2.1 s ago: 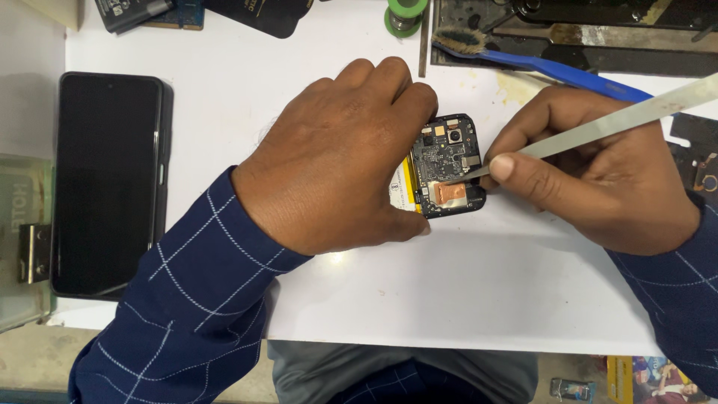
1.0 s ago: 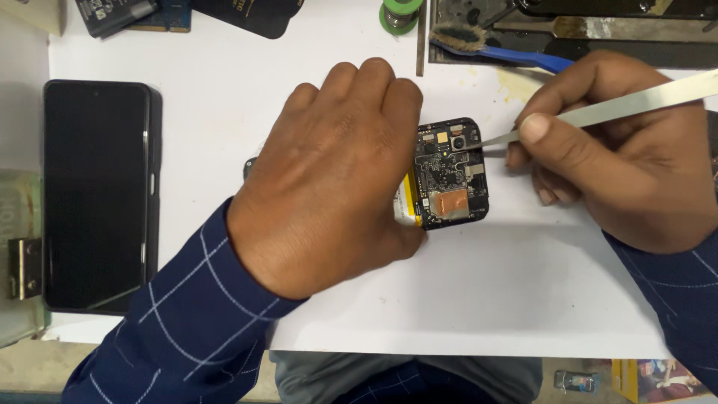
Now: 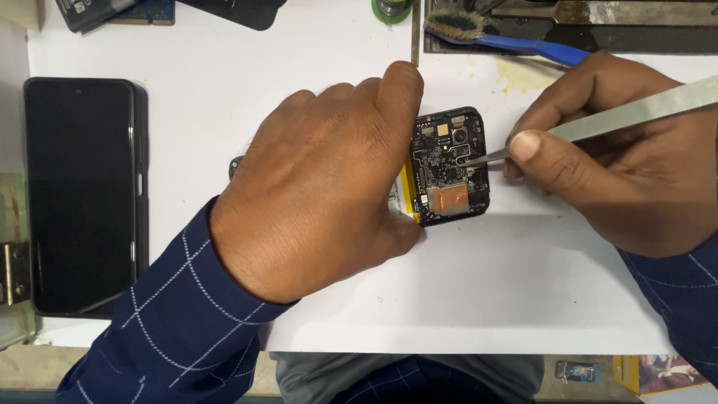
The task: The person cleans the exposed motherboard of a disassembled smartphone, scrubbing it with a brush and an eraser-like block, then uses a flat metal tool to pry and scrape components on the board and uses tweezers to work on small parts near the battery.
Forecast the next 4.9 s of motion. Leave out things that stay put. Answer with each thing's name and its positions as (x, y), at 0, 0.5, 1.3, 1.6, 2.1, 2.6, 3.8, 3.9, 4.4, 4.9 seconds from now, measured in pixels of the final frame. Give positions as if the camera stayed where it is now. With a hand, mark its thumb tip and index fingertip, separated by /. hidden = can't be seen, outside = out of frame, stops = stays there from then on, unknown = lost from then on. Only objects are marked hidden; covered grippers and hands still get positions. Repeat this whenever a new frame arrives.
long metal tweezers: (606, 121) (604, 129) (601, 128) (582, 145) (576, 153) (578, 150) (595, 146) (595, 148) (580, 161) (583, 161)
right hand: (524, 146)/(537, 137) (519, 153)/(533, 146) (520, 155)/(536, 145) (508, 171)/(518, 149) (494, 182)/(495, 158) (496, 181)/(497, 160) (545, 150)/(533, 132) (541, 156)/(533, 132) (516, 178)/(513, 154) (512, 180)/(508, 156)

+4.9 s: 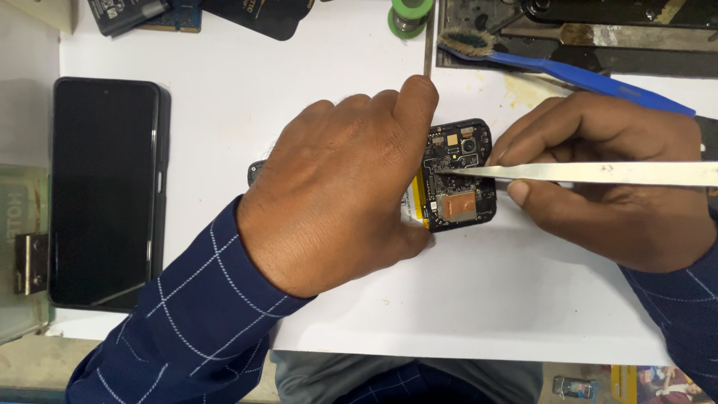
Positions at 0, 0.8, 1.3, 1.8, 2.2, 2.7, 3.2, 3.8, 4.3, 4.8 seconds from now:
long metal tweezers: (586, 173) (584, 180) (583, 195) (582, 191) (584, 185) stops
right hand: (518, 189)/(515, 167) (514, 199)/(514, 174) (502, 204)/(502, 184) (505, 201)/(508, 180) (506, 200)/(512, 179) (508, 199)/(509, 175) (511, 200)/(510, 176) (509, 199)/(508, 178) stops

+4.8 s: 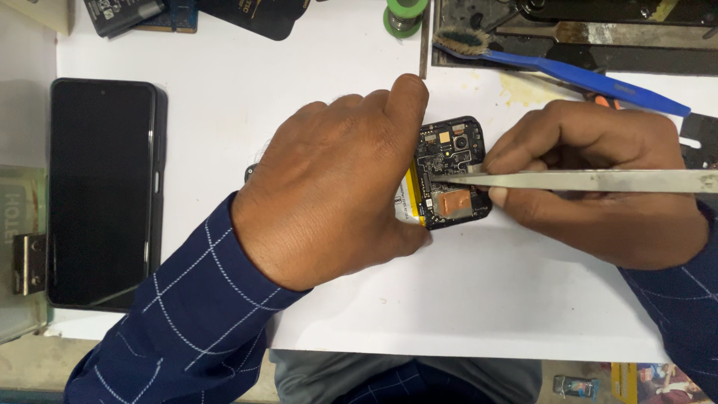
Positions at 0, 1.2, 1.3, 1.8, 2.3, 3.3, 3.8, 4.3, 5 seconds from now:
right hand: (501, 198)/(499, 177) (506, 195)/(512, 171) (504, 196)/(507, 172) (498, 203)/(497, 181) (499, 205)/(495, 181) (501, 212)/(493, 188) (501, 211)/(495, 185) (501, 210)/(494, 185) (499, 203)/(494, 182)

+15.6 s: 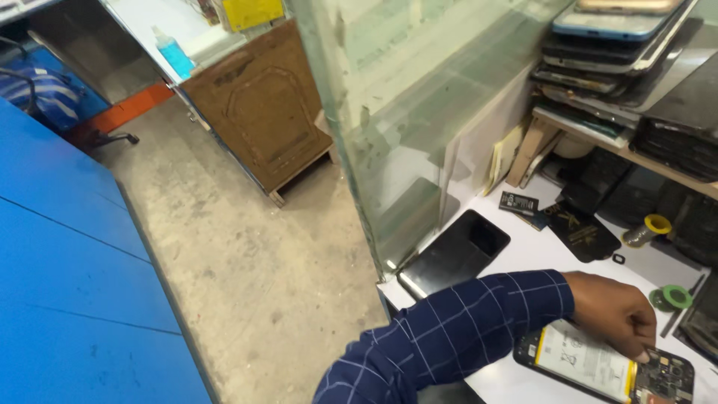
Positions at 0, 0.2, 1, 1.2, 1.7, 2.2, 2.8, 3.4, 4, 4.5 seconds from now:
disassembled smartphone with exposed motherboard and battery: (604, 365) (600, 364) outside outside outside outside outside outside outside outside
left hand: (650, 371)/(634, 357) (646, 364)/(646, 347) outside outside outside outside outside outside outside outside

